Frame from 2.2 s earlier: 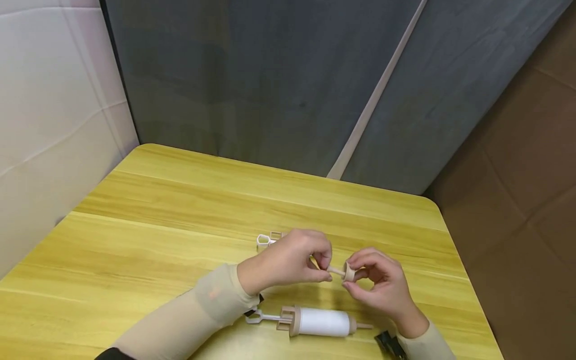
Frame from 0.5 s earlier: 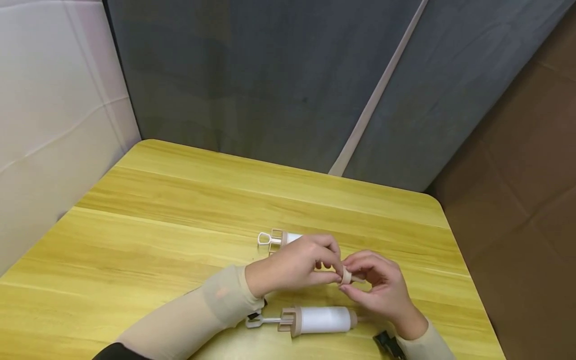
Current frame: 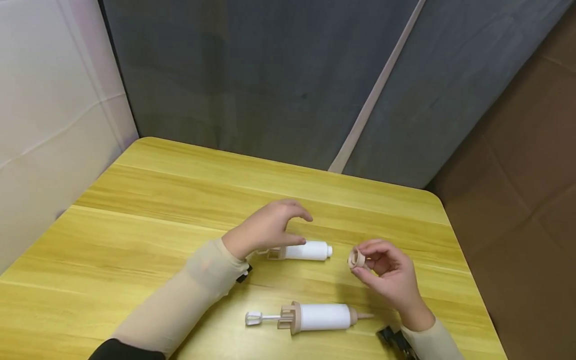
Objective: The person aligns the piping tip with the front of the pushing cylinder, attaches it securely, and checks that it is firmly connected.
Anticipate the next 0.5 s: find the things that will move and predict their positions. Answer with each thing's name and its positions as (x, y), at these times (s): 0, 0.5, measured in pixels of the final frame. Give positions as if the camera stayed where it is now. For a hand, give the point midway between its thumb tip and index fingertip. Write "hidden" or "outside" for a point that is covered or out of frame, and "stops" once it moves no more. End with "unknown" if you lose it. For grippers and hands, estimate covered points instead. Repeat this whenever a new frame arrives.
slender beige piping tip: (366, 263) (374, 249)
beige coupler ring: (356, 260) (363, 243)
left hand: (297, 233) (283, 248)
right hand: (345, 259) (349, 245)

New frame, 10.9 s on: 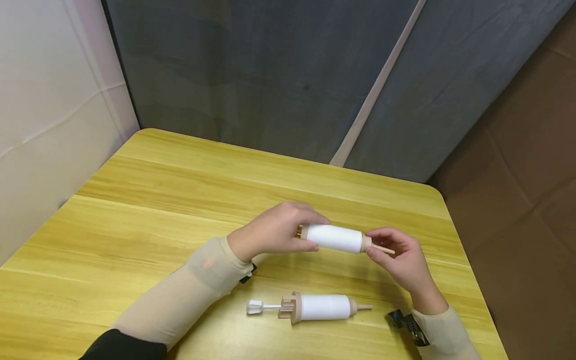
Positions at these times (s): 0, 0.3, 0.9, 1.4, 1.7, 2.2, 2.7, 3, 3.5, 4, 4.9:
right hand: (355, 242) (354, 247) (351, 249) (353, 244) (354, 243) (349, 247) (350, 246) (349, 243) (349, 252) stops

